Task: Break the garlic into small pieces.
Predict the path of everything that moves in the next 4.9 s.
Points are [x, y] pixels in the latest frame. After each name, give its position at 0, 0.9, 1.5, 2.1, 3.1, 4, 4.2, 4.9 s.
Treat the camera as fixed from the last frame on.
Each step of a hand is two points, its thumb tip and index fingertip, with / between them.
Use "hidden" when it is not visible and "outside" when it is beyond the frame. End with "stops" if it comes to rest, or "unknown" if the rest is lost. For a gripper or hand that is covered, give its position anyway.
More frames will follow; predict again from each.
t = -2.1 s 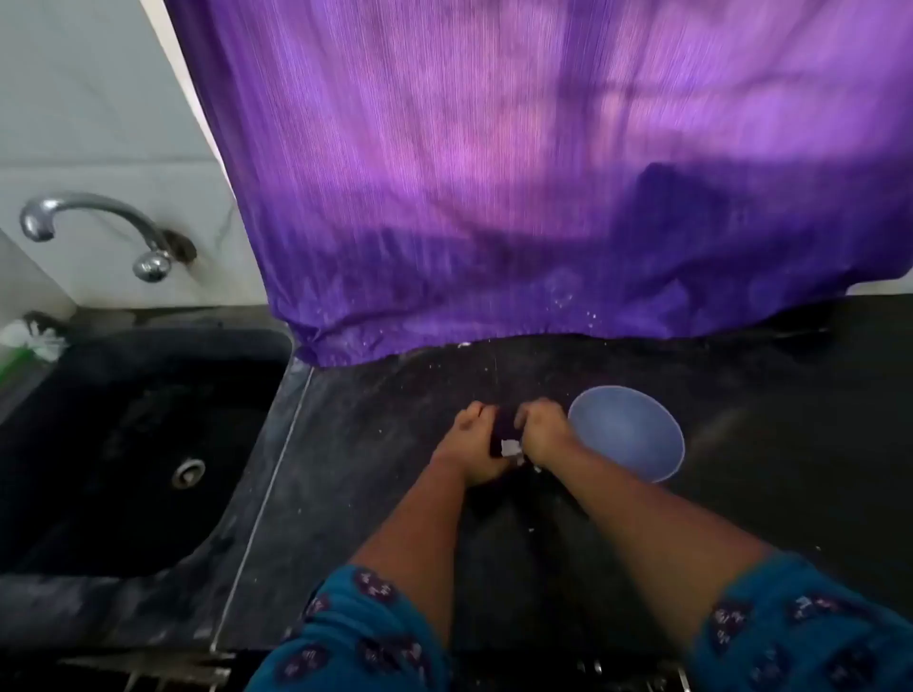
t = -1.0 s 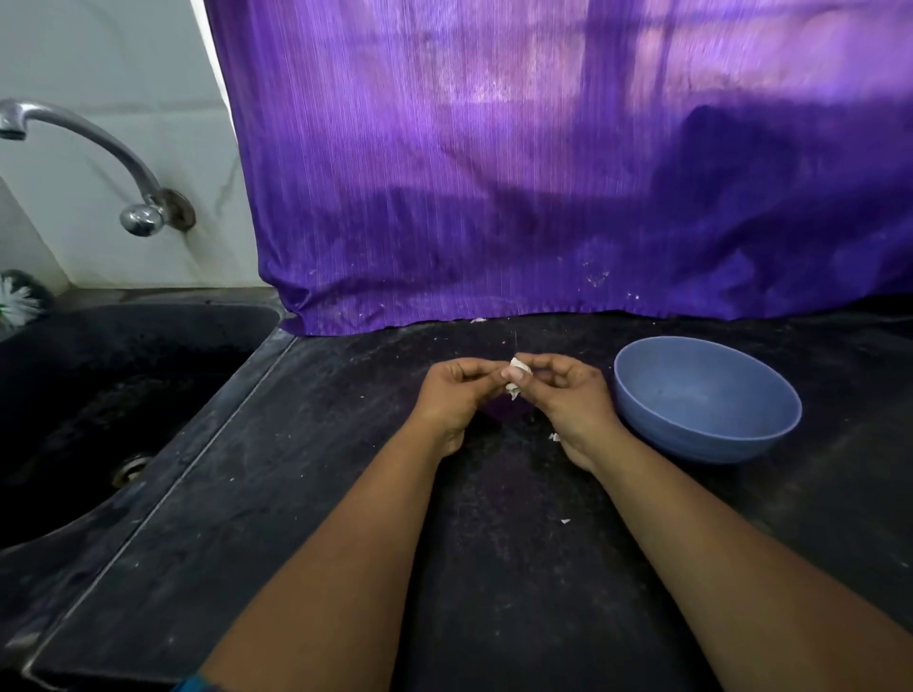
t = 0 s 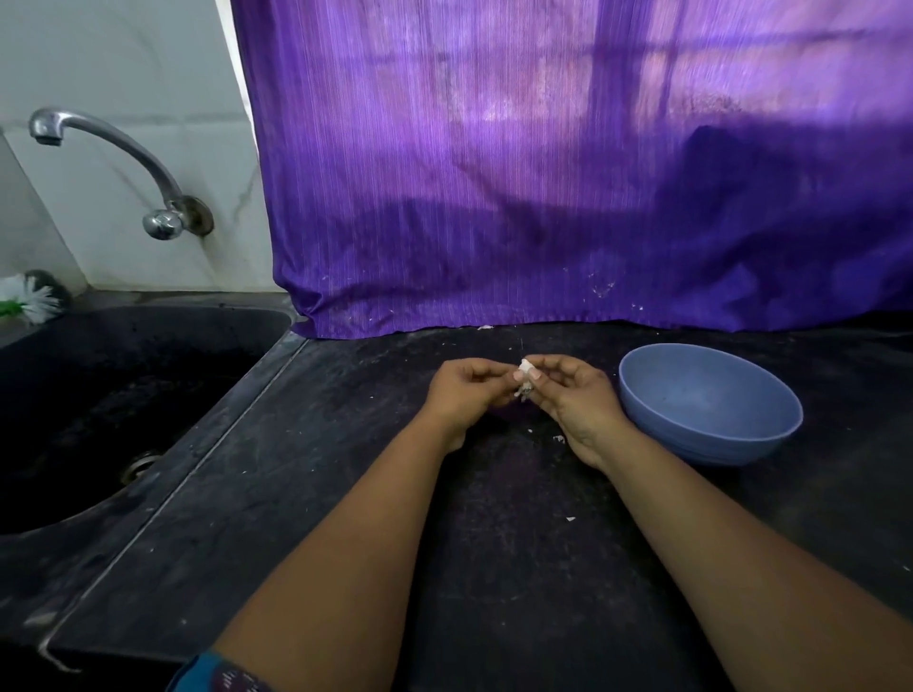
white garlic bulb: [526, 375] [531, 383] [529, 383] [526, 385] [523, 372] [549, 370] [552, 372] [550, 383]
left hand: [522, 375]/[523, 371] [514, 396]/[508, 398] [524, 390]/[526, 378] [527, 369]/[525, 377] [517, 371]/[518, 386] [522, 369]/[525, 365] [523, 373]/[526, 368] [508, 395]/[507, 384]

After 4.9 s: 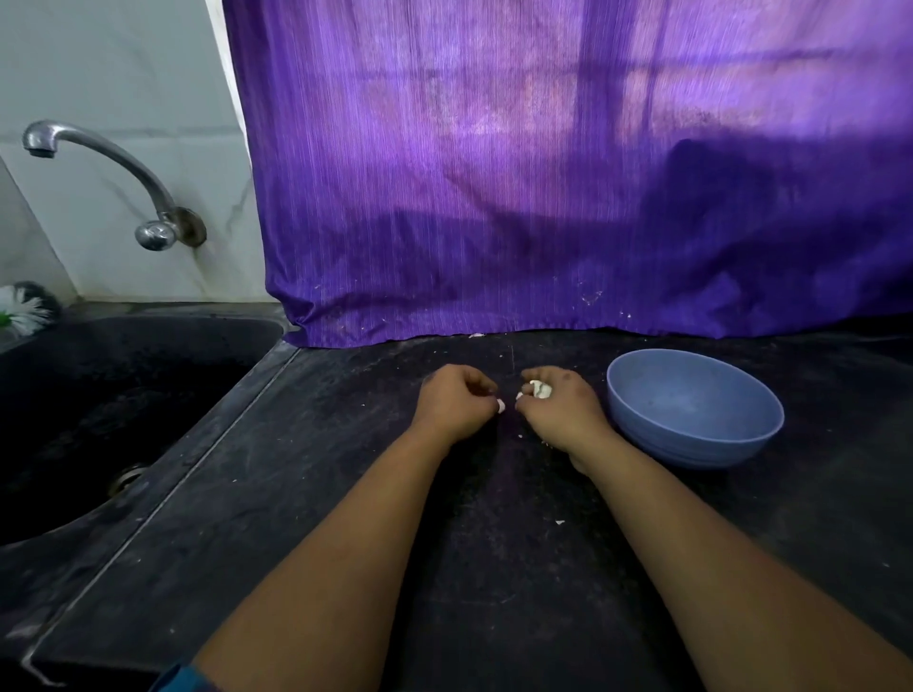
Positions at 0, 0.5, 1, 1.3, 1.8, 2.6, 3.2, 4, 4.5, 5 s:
white garlic bulb: [539, 390] [523, 367] [514, 374] [521, 381] [522, 384] [509, 386] [516, 383] stops
left hand: [498, 401]/[497, 390] [514, 362]/[513, 368] [514, 373]/[513, 369] [516, 376]/[521, 377] [525, 377]/[524, 379] [509, 381]/[509, 377] [521, 367]/[522, 372] [532, 378]/[527, 379] [516, 378]/[525, 372] [512, 385]/[521, 371]
right hand: [519, 393]/[520, 370] [513, 372]/[513, 352] [515, 365]/[513, 356] [518, 374]/[518, 364] [522, 376]/[516, 364] [545, 393]/[540, 378] [515, 375]/[513, 368] [526, 376]/[519, 369] [535, 375]/[524, 367] [513, 377]/[518, 371]

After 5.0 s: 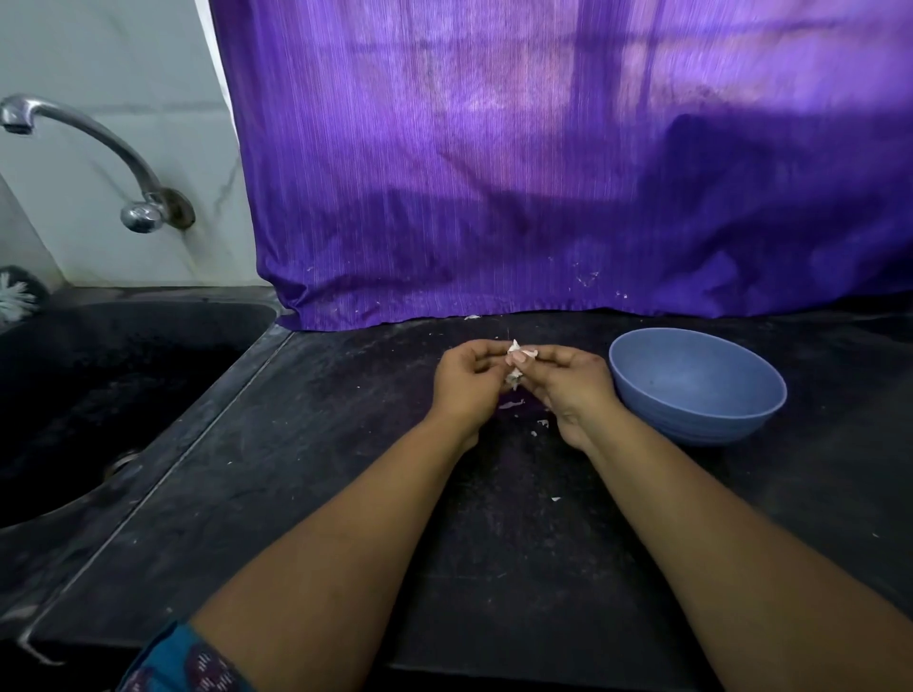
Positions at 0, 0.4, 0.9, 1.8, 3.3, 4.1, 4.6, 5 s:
white garlic bulb: [515, 364] [511, 362] [495, 355] [507, 355] [507, 370] [523, 366] [511, 354] [512, 354]
left hand: [508, 364]/[517, 350] [518, 360]/[515, 358] [493, 364]/[494, 349] [502, 359]/[511, 347] [514, 383]/[498, 362] [452, 381]/[465, 375] [510, 359]/[508, 352] [507, 354]/[509, 349]
right hand: [509, 357]/[513, 351] [512, 364]/[511, 350] [538, 360]/[526, 355] [514, 353]/[517, 346] [505, 366]/[507, 361] [523, 367]/[513, 357] [513, 354]/[511, 346] [514, 348]/[512, 339]

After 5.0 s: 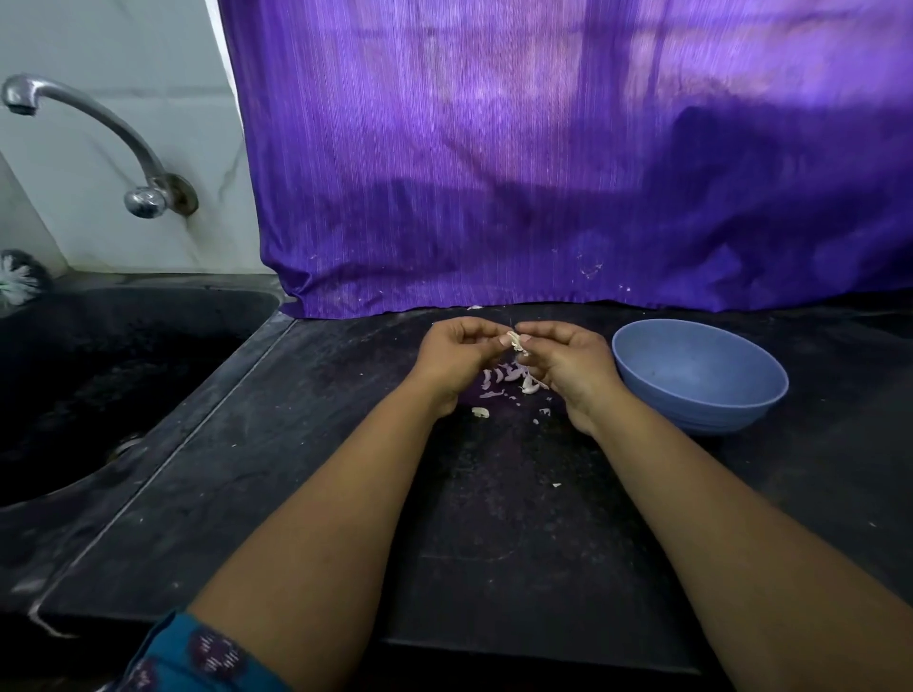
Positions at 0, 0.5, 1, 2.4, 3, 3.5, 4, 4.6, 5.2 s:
left hand: [510, 343]/[512, 337] [517, 346]/[520, 342] [462, 355]/[475, 348] [492, 356]/[498, 356] [488, 361]/[489, 354] [477, 323]/[480, 318] [473, 320]/[477, 319] [495, 318]/[499, 319] [516, 331]/[522, 329]
right hand: [518, 337]/[516, 328] [516, 347]/[514, 329] [530, 348]/[518, 336] [529, 351]/[520, 338] [524, 346]/[521, 330] [512, 373]/[505, 368] [517, 373]/[506, 370] [519, 333]/[514, 331] [519, 333]/[522, 321]

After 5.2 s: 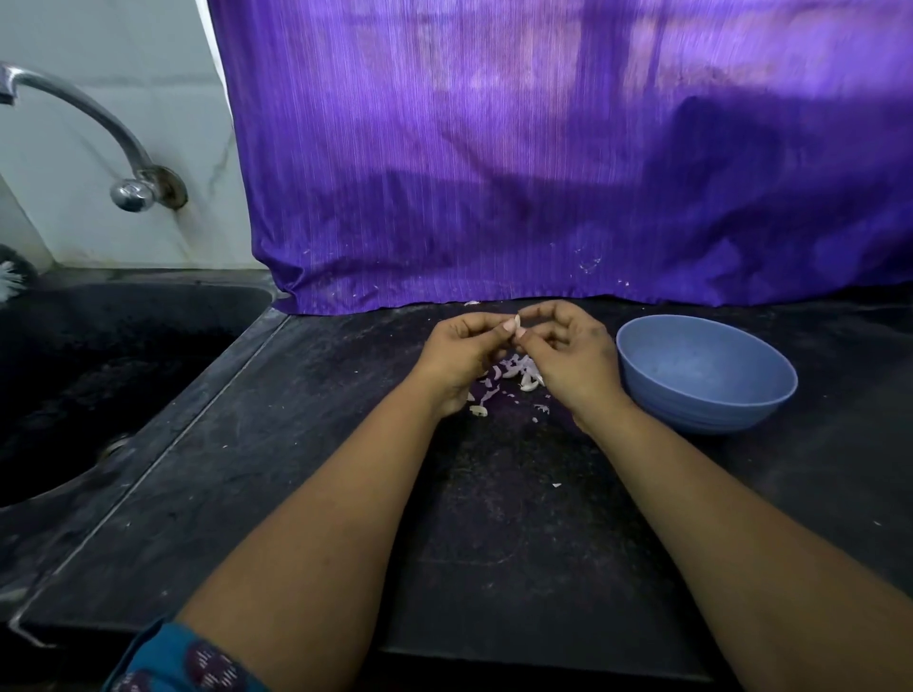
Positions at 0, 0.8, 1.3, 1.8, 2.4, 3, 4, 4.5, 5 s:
right hand: [517, 329]/[521, 317] [526, 336]/[527, 332] [526, 335]/[528, 330] [529, 333]/[529, 333] [530, 336]/[543, 320] [518, 332]/[546, 305] [526, 338]/[523, 328] [528, 340]/[530, 332] [516, 333]/[522, 329]

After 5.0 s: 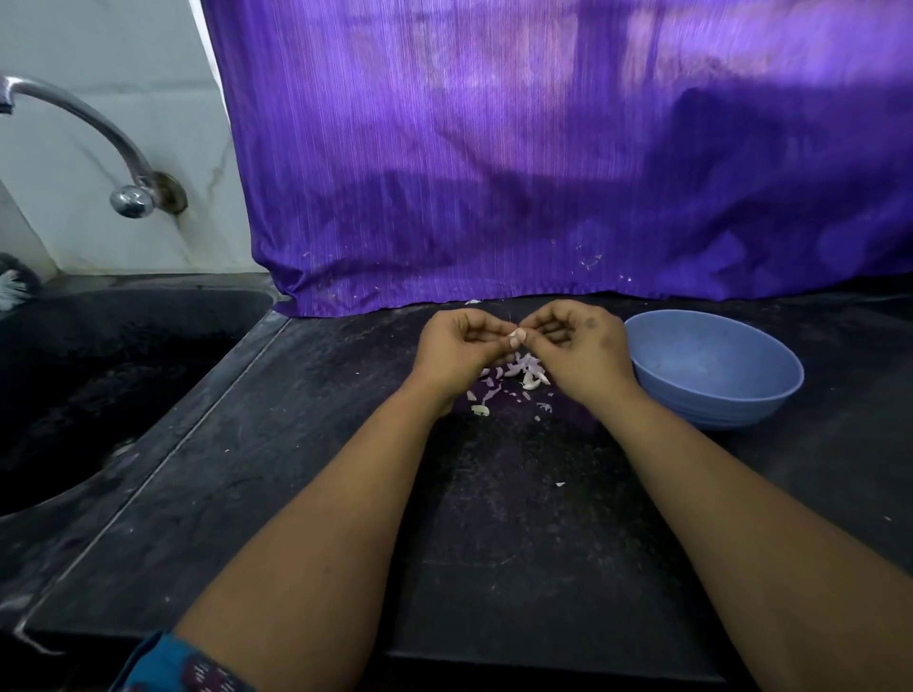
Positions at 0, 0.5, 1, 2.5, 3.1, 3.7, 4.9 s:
right hand: [517, 331]/[523, 327] [523, 331]/[523, 331] [520, 332]/[523, 329] [513, 347]/[517, 323] [514, 343]/[537, 317] [525, 322]/[548, 302] [516, 335]/[532, 309]

